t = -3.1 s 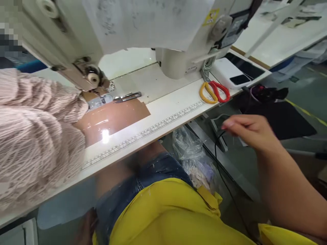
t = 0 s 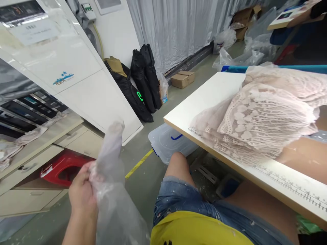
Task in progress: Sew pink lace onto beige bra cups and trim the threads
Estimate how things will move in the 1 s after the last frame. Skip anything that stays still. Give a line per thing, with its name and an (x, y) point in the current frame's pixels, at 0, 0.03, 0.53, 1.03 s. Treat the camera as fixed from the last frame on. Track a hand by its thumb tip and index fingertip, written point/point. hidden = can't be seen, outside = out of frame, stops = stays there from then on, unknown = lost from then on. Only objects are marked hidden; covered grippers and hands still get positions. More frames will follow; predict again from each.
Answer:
clear plastic bag: (115, 194) (113, 190) (147, 163) (163, 150)
left hand: (94, 174)/(95, 166) (94, 168)/(96, 160) (144, 125)/(145, 115) (175, 170)/(175, 167)

